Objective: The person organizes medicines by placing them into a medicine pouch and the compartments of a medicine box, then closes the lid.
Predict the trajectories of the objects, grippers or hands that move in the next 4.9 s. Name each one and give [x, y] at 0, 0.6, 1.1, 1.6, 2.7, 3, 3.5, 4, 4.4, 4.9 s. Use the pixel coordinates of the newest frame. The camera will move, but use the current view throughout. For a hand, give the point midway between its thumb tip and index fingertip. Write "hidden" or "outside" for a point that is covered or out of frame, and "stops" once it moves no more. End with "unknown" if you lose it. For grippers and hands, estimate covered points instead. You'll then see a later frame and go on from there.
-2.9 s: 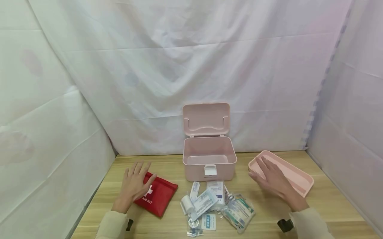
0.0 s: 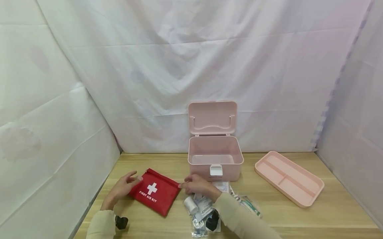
red first aid pouch: [155, 192] [155, 193] [155, 190] [158, 187] [159, 188] [160, 189] [159, 187] [160, 186] [162, 186] [164, 182]
left hand: [138, 177] [139, 180] [137, 178] [138, 176] [147, 182] [148, 186] [150, 189] [152, 186] [154, 184] [157, 181]
right hand: [181, 185] [177, 186] [177, 180] [177, 178] [178, 176] [173, 178] [157, 195] [159, 199] [159, 205] [160, 204]

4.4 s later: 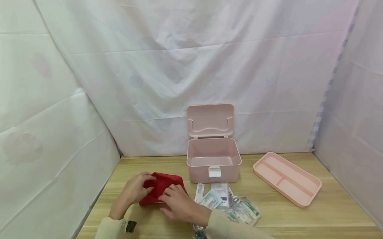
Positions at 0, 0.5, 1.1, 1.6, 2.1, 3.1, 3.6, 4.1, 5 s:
flat white dressing packet with blue print: [210, 199] [210, 199] [210, 199] [210, 199] [210, 199] [207, 204] [210, 203] [211, 203] [206, 191]
left hand: [154, 186] [157, 183] [157, 182] stops
right hand: [159, 206] [160, 206] [178, 191] [196, 190] [203, 192] [209, 194] [211, 197] [213, 197] [211, 187]

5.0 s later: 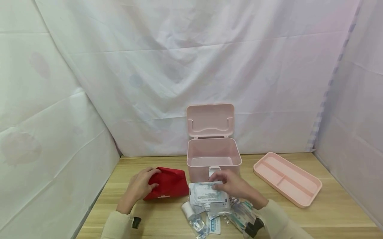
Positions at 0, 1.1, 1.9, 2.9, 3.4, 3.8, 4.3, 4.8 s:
flat white dressing packet with blue print: [208, 193] [178, 168] [168, 173] [164, 179] [162, 182] [162, 185] [163, 187] [164, 188]
right hand: [211, 188] [185, 167] [174, 173] [169, 178] [166, 181] [166, 185] [167, 188] [168, 189]

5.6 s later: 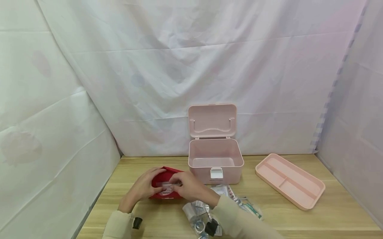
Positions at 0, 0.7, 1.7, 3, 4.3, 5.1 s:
white gauze bandage roll: [190, 212] [190, 212] [190, 212] [187, 213] [187, 213] [187, 200]
right hand: [170, 188] [183, 191] [189, 206] [184, 212] [184, 213] [184, 201]

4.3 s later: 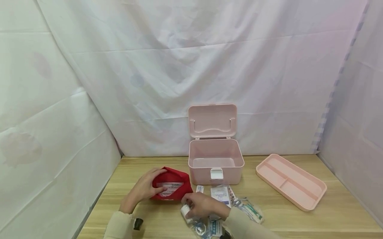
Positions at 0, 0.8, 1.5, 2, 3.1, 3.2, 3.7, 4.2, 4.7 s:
white gauze bandage roll: [187, 213] [186, 201] [186, 190] [183, 177] [171, 172] [170, 173] [168, 176] [167, 180] [166, 182]
right hand: [184, 213] [184, 201] [183, 190] [180, 175] [168, 172] [168, 173] [165, 177] [165, 179] [164, 182]

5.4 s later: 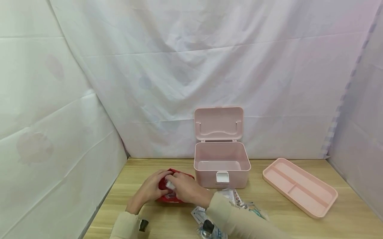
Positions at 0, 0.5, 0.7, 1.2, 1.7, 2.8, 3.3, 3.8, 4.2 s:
red first aid pouch: [171, 189] [170, 186] [170, 186] [170, 185] [169, 185] [177, 187] stops
right hand: [169, 186] [172, 192] [172, 192] [172, 192] [172, 191] [176, 182] [191, 183] [214, 191] [226, 195]

